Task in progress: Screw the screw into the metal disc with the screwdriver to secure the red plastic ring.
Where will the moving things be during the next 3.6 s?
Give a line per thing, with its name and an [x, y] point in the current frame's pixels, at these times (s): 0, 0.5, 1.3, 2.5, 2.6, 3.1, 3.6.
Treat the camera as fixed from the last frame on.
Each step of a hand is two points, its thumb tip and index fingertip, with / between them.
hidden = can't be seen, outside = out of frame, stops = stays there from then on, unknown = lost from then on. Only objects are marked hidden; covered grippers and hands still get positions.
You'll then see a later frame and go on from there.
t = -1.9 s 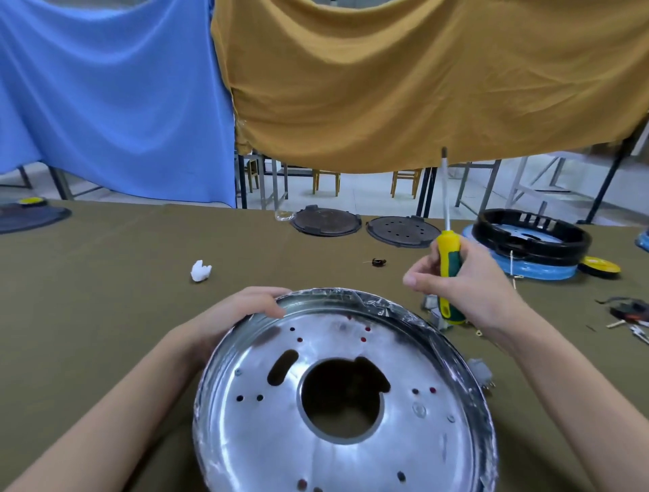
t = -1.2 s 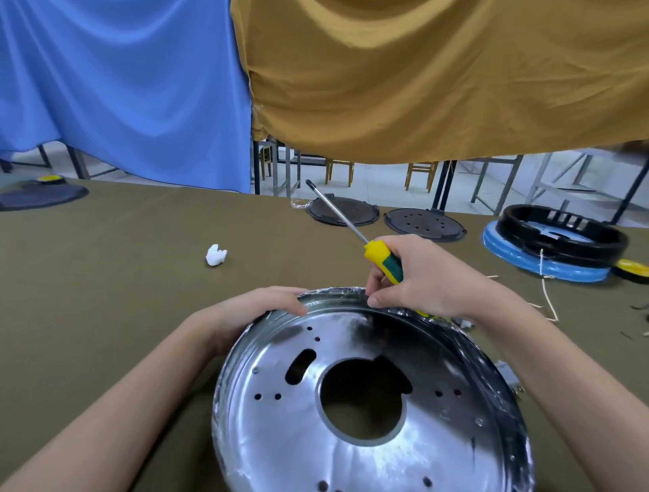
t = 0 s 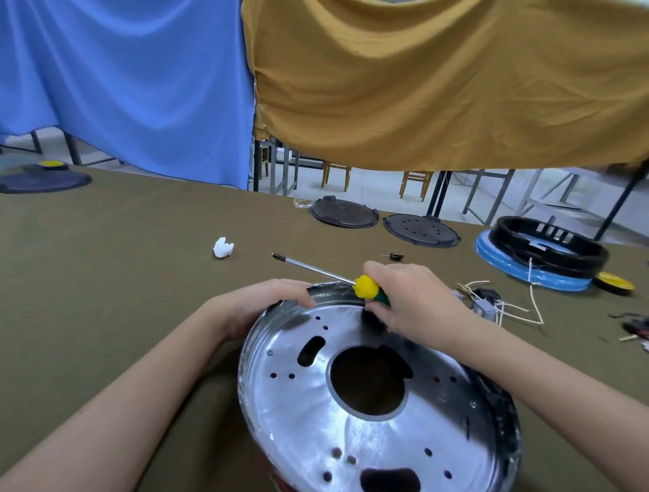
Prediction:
yellow and green screwdriver: [366, 287] [368, 290] [367, 301] [389, 271] [383, 281] [404, 249] [396, 220]
metal disc with red plastic ring: [373, 389] [373, 389] [373, 389] [370, 389] [371, 390] [365, 381] [364, 350]
left hand: [312, 307]/[330, 306] [313, 309]/[318, 312] [313, 313]/[323, 313] [311, 322]/[317, 310] [316, 311]/[333, 315] [307, 293]/[331, 296] [304, 269]/[315, 288]
right hand: [361, 302]/[374, 286] [362, 304]/[376, 289] [373, 307]/[376, 298] [376, 291]/[391, 291] [374, 303]/[391, 301] [399, 277]/[408, 270] [407, 232]/[406, 216]

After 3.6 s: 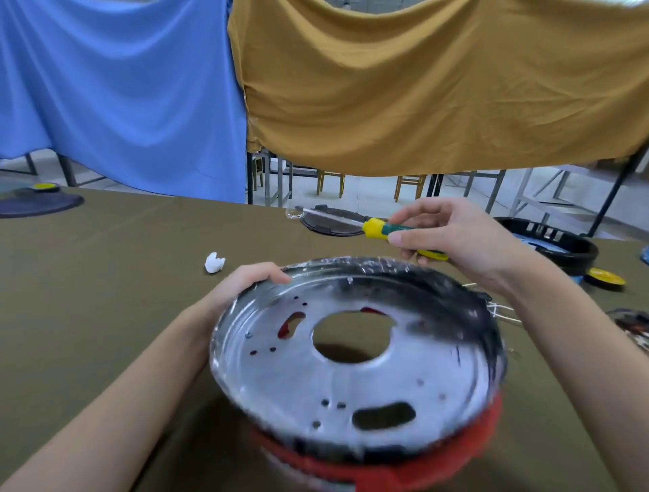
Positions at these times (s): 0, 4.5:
yellow and green screwdriver: [379, 229] [358, 211]
small metal screw: [350, 280] [336, 282]
left hand: [291, 282]/[303, 301] [285, 284]/[285, 294]
right hand: [390, 241]/[389, 225] [337, 163]/[365, 170]

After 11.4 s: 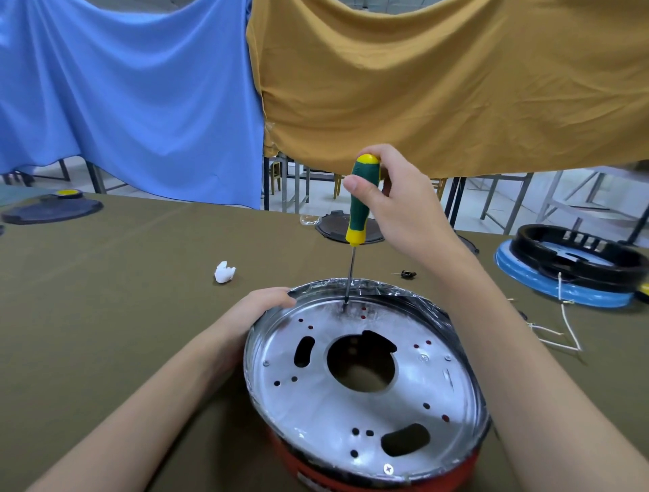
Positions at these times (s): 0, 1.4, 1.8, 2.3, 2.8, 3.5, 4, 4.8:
yellow and green screwdriver: [358, 221] [364, 207] [396, 200] [480, 276] [456, 333] [485, 375] stops
metal disc with red plastic ring: [364, 379] [362, 380] [364, 378] [354, 367] [330, 299] [358, 290] [385, 295] [388, 296]
left hand: [288, 302]/[301, 301] [290, 337]/[319, 308] [299, 329]/[321, 306] [287, 319]/[309, 300] [267, 281]/[265, 266] [284, 279]/[291, 249] [322, 325]/[316, 240] [315, 327]/[317, 242]
right hand: [350, 172]/[354, 160] [369, 158]/[374, 137] [421, 141]/[432, 144] [513, 286]/[494, 274] [452, 348]/[448, 333] [434, 304]/[434, 281] [466, 254]/[474, 292] [452, 236]/[466, 246]

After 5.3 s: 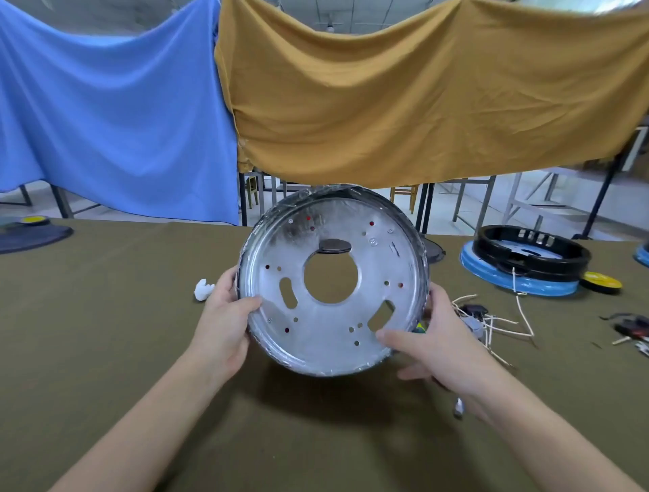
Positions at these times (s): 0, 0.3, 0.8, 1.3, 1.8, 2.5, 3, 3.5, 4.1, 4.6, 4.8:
metal disc with red plastic ring: [332, 280] [339, 280] [325, 292] [341, 258] [343, 291] [333, 346] [329, 369] [334, 378] [328, 383] [310, 366] [304, 366]
left hand: [261, 303]/[261, 265] [265, 289]/[271, 265] [247, 251]/[220, 286] [271, 271]/[265, 252] [286, 317]/[283, 253] [265, 310]/[291, 280] [269, 316]/[291, 288] [273, 322]/[289, 299] [265, 329]/[294, 301] [249, 322]/[275, 295] [245, 320]/[264, 289]
right hand: [376, 335]/[404, 279] [386, 342]/[406, 287] [393, 325]/[394, 256] [413, 297]/[429, 268] [416, 285]/[415, 255] [405, 294]/[396, 288] [397, 335]/[385, 304] [408, 340]/[380, 307] [398, 332]/[386, 305] [454, 268]/[428, 269] [458, 281]/[442, 280]

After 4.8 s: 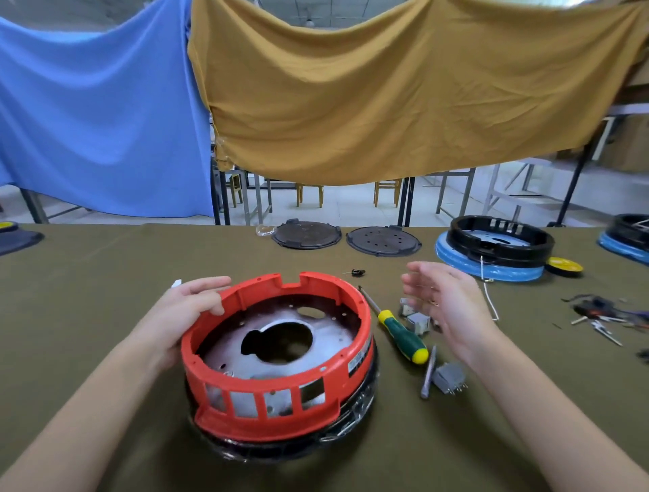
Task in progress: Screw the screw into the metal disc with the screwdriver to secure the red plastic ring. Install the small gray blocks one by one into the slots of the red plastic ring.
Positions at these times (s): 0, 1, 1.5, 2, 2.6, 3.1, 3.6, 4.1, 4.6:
metal disc with red plastic ring: [279, 360] [294, 336] [309, 337] [311, 332] [306, 342] [307, 341] [308, 339] [307, 343] [310, 347]
small gray block: [448, 377] [448, 377] [448, 378] [421, 337] [387, 369] [381, 365] [388, 350] [377, 370] [375, 368]
left hand: [217, 317]/[236, 286] [314, 379]/[310, 361] [288, 358]/[281, 313] [292, 361]/[289, 318] [384, 381]/[369, 355] [375, 377]/[358, 344] [325, 347]/[318, 349] [346, 366]/[333, 351] [345, 368]/[336, 354]
right hand: [423, 271]/[408, 270] [409, 305]/[403, 306] [431, 377]/[444, 363] [426, 315]/[403, 334] [388, 391]/[372, 352] [390, 368]/[365, 350] [394, 367]/[383, 336] [377, 387]/[384, 356] [375, 376]/[380, 354]

